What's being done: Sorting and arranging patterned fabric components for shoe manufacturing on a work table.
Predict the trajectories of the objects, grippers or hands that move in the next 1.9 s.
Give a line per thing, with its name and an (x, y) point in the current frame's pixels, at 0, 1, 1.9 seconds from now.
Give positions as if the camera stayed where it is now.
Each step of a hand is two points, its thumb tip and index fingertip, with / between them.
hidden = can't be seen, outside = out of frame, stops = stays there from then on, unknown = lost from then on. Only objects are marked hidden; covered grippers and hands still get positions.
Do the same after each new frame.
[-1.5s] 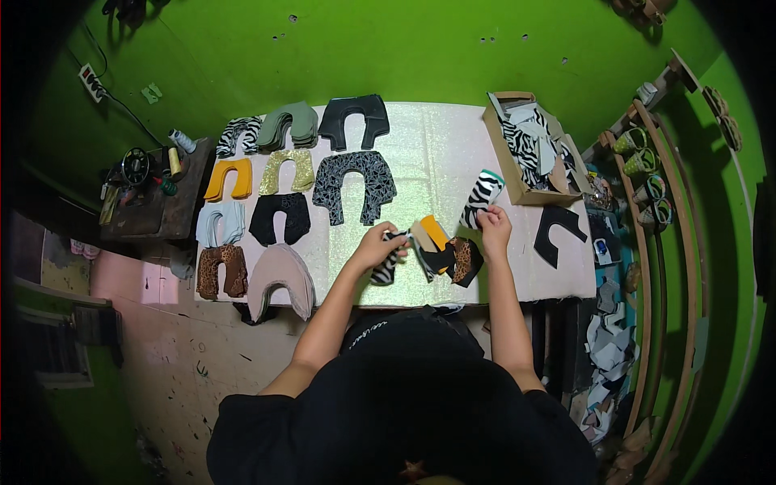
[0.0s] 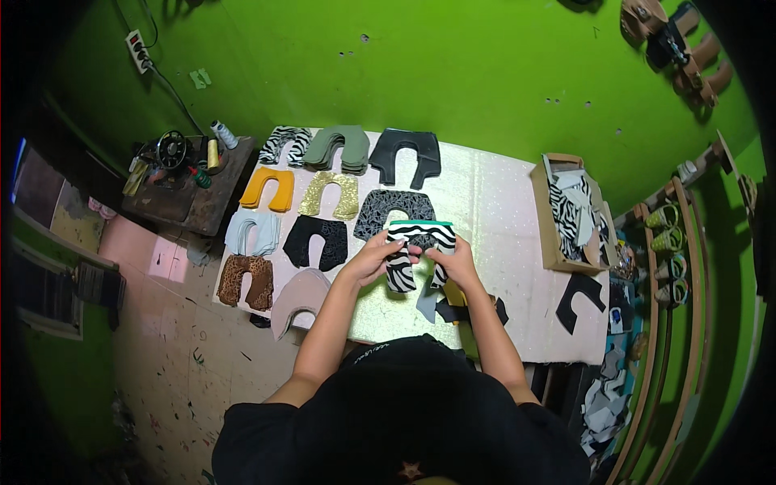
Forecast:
zebra-print fabric piece with green edge: (420, 235) (307, 195) (282, 138)
left hand: (401, 241)/(409, 234) (296, 219)/(296, 195) (269, 156)/(265, 148)
right hand: (425, 252)/(432, 238) (328, 208)/(339, 187) (296, 140)/(299, 137)

